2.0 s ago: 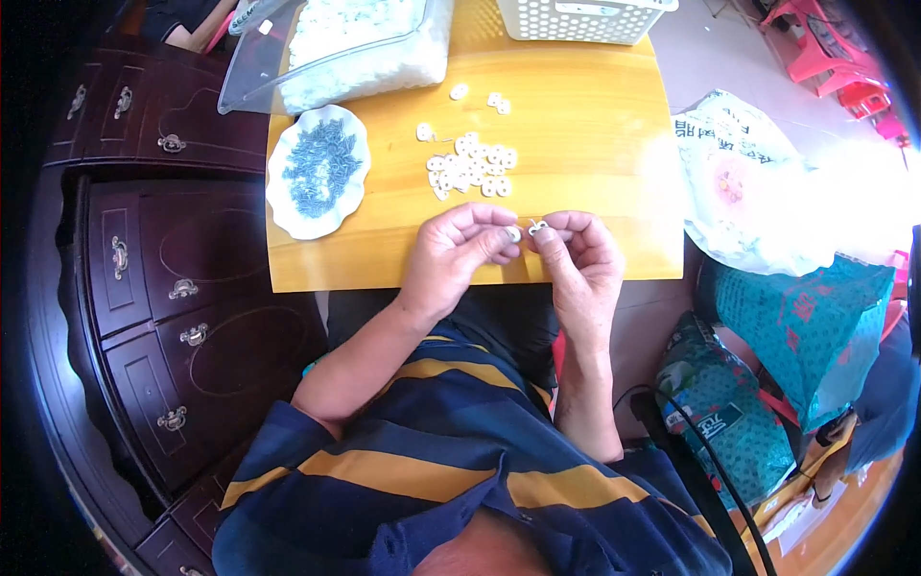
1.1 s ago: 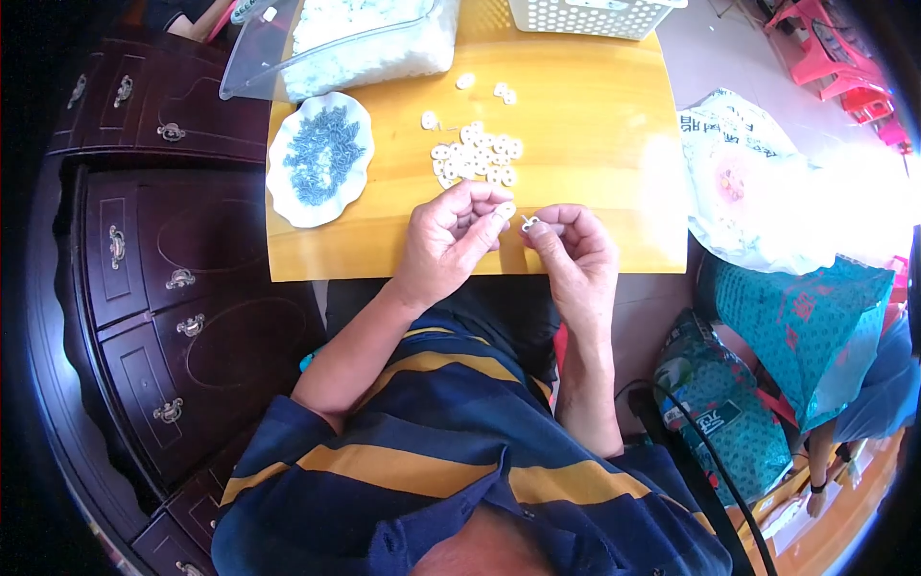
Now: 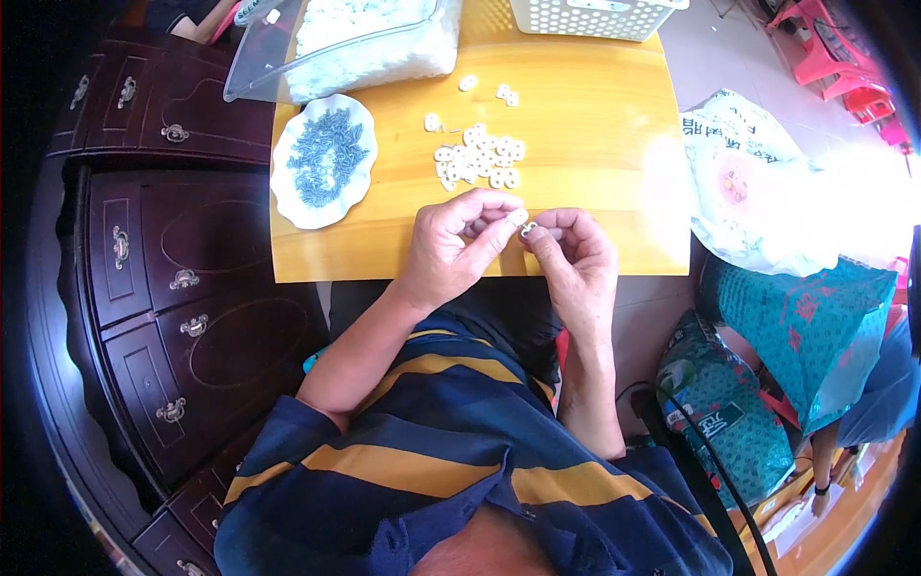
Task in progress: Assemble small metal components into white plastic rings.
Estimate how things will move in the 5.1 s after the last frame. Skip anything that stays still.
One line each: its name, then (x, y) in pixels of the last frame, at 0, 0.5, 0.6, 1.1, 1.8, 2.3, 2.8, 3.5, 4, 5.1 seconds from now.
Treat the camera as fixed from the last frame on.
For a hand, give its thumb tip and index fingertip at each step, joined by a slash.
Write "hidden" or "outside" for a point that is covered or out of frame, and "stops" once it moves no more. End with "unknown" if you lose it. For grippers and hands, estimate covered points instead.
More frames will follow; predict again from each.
white plastic oval shell: (518, 216) (528, 218) (528, 217) (534, 216) (536, 225) (530, 230) (536, 228) (646, 139) stops
white plastic oval shell: (497, 179) (497, 179) (497, 179) (497, 179) (497, 179) (497, 179) (497, 179) (502, 224) (505, 254) (533, 227)
left hand: (515, 221)/(517, 210) (518, 224)/(524, 208) (522, 230)/(528, 207) (525, 230)/(537, 200) (534, 235)/(540, 209) (533, 236)/(536, 216) (541, 234)/(540, 221) (505, 219)/(499, 181) (505, 284)/(506, 255) (437, 137)/(436, 130)
right hand: (534, 232)/(536, 224) (534, 230)/(536, 214) (536, 228)/(538, 213) (546, 222)/(542, 205) (549, 222)/(545, 213) (549, 223)/(535, 228) (554, 226)/(542, 230) (599, 215)/(613, 194) (590, 218)/(596, 199) (539, 229)/(543, 229)

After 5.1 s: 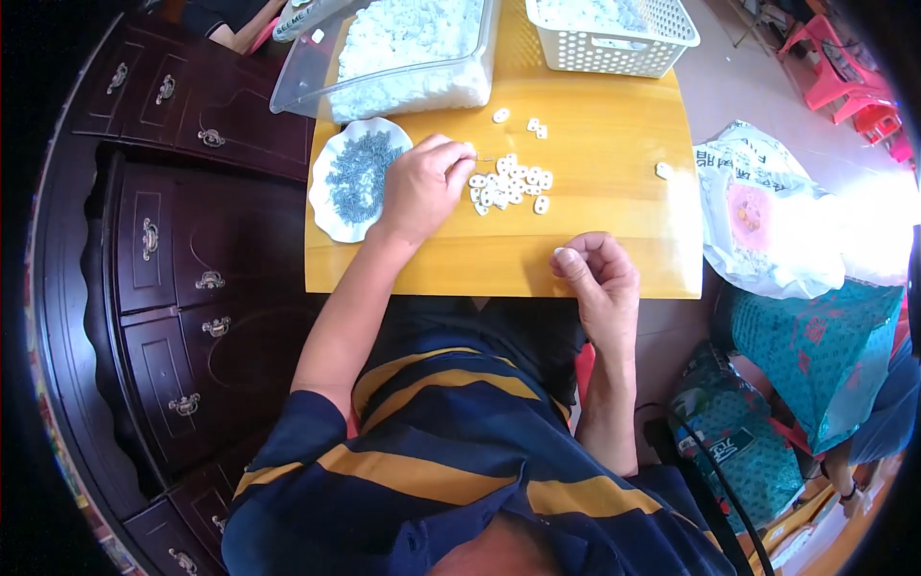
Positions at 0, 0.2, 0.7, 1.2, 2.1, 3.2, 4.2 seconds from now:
white plastic oval shell: (558, 252) (561, 249) (562, 249) (563, 250) (563, 240) (578, 212) (578, 212)
small white plastic insert: (541, 131) (541, 131) (541, 131) (541, 131) (541, 131) hidden (549, 248)
tiny metal spring: (488, 158) (494, 170) (509, 202) (525, 235) (508, 241) (482, 259) (542, 237)
left hand: (473, 165)/(472, 158) (483, 156)/(479, 152) (487, 156)/(478, 156) (514, 234)/(516, 233) (499, 245)/(501, 244) (471, 262)/(475, 261) (534, 242)/(538, 228)
right hand: (564, 253)/(567, 254) (566, 253)/(566, 252) (569, 253)/(568, 251) (570, 253)/(567, 249) (578, 245)/(582, 236) (563, 138)/(572, 132) (561, 250)/(568, 242)

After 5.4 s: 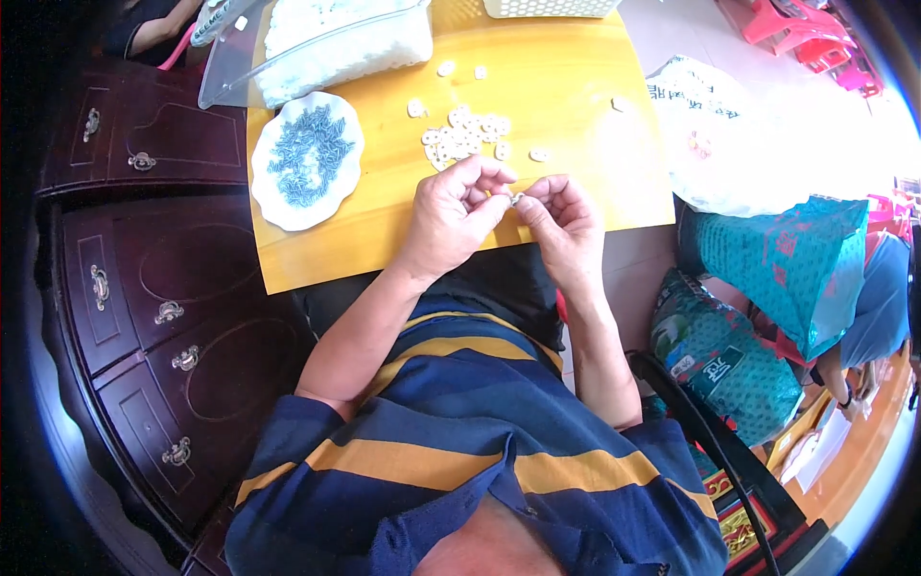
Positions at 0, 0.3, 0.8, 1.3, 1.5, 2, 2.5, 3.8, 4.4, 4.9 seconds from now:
white plastic oval shell: (540, 154) (540, 154) (540, 154) (544, 161) (545, 164) (550, 172) (545, 161) (552, 174) (555, 183) (560, 184)
small white plastic insert: (517, 197) (516, 204) (570, 184) (590, 174) (590, 173) (569, 181) (562, 184) stops
left hand: (502, 196)/(506, 180) (505, 198)/(510, 179) (518, 182)/(531, 156) (538, 160)/(527, 157) (543, 175)/(536, 172) (540, 171)/(551, 162) (537, 162)/(546, 153) (544, 174)/(553, 163) (551, 179)/(558, 173) (561, 196)/(573, 165)
right hand: (522, 199)/(529, 194) (519, 206)/(527, 202) (575, 186)/(580, 178) (596, 178)/(590, 168) (595, 176)/(588, 170) (579, 182)/(573, 176) (569, 185)/(564, 178) (561, 189)/(558, 183) (566, 187)/(560, 181) (572, 188)/(565, 181)

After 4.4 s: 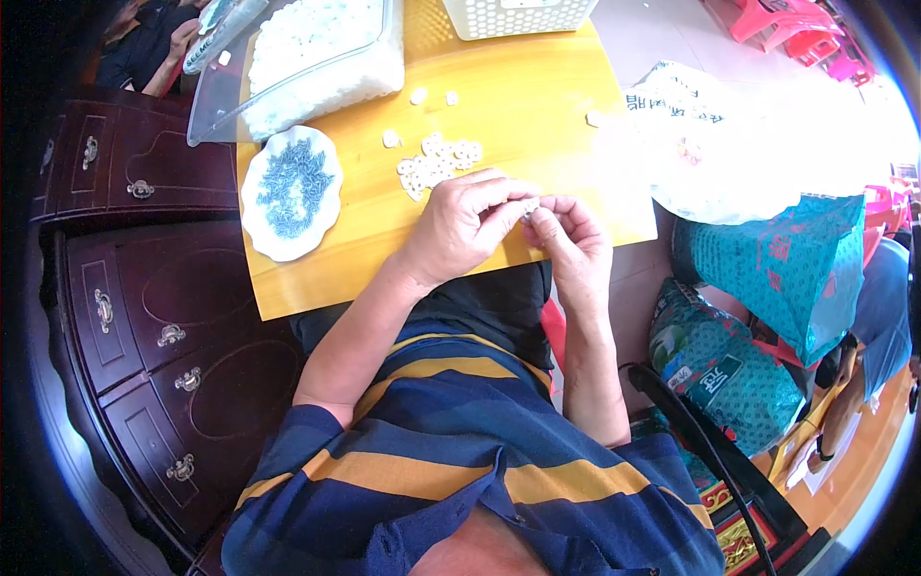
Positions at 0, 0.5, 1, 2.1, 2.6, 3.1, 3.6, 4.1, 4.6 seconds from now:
white plastic oval shell: (530, 206) (534, 207) (534, 214) (577, 170) (598, 165) stops
small white plastic insert: (452, 98) (452, 98) (452, 98) (452, 98) (452, 98) (479, 134) (505, 173) (530, 213) (538, 208)
left hand: (523, 204)/(530, 196) (535, 219)/(545, 188) (538, 216)/(541, 200) (536, 164)/(540, 145) (449, 103)/(446, 94) (465, 99)/(460, 99) (537, 215)/(527, 212) (508, 219)/(512, 211) (397, 143)/(400, 134)
right hand: (540, 209)/(535, 203) (546, 211)/(539, 203) (554, 207)/(536, 210) (573, 201)/(582, 182) (563, 205)/(565, 191) (557, 204)/(557, 191) (552, 206)/(549, 209) (538, 213)/(539, 203) (547, 211)/(539, 198)

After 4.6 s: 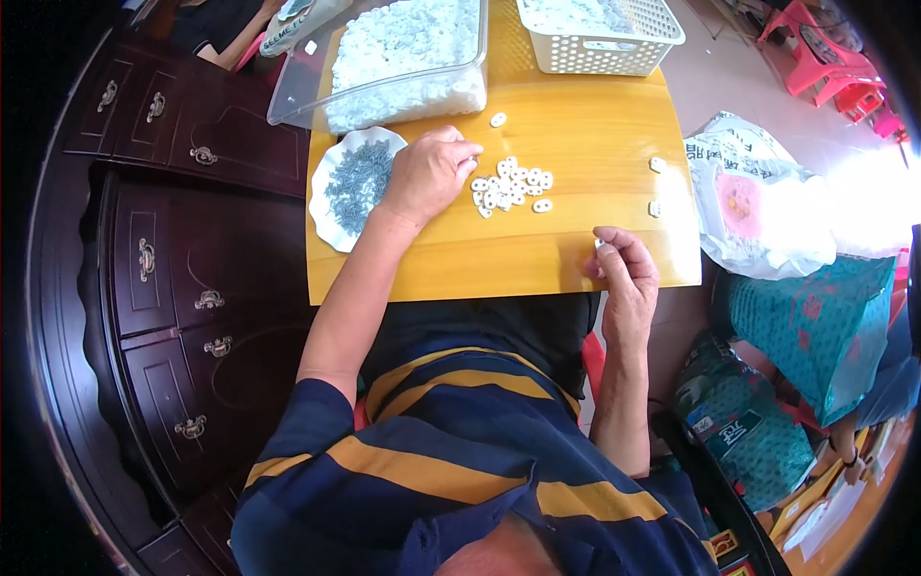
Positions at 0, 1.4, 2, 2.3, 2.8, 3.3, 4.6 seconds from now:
left hand: (472, 160)/(475, 152) (483, 156)/(477, 153) (502, 170)/(496, 166) (519, 183)/(516, 178) (515, 180)/(524, 176) (530, 193)/(546, 178) (518, 192)/(535, 171)
right hand: (605, 246)/(599, 233) (600, 248)/(593, 235) (600, 247)/(592, 236) (600, 247)/(593, 236) (598, 246)/(591, 234) (597, 250)/(588, 241) (581, 250)/(579, 252)

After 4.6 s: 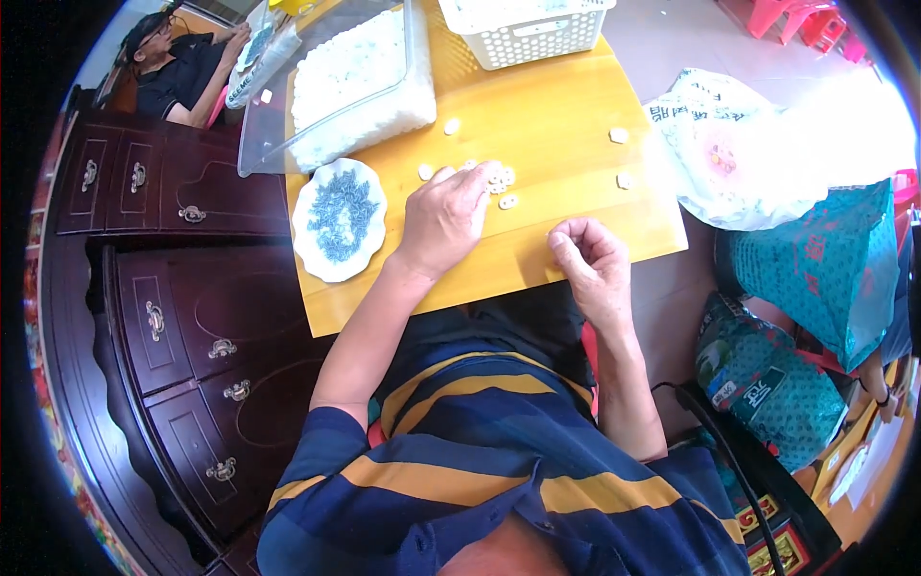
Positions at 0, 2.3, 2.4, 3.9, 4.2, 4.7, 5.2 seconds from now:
white plastic oval shell: (452, 127) (452, 127) (452, 127) (452, 127) (458, 126) (466, 126) (519, 182)
left hand: (483, 193)/(495, 169) (537, 235)/(536, 230) (535, 233)/(534, 229) (528, 236)/(528, 228) (456, 132)/(448, 124) (462, 126)/(451, 128) (516, 186)/(505, 192)

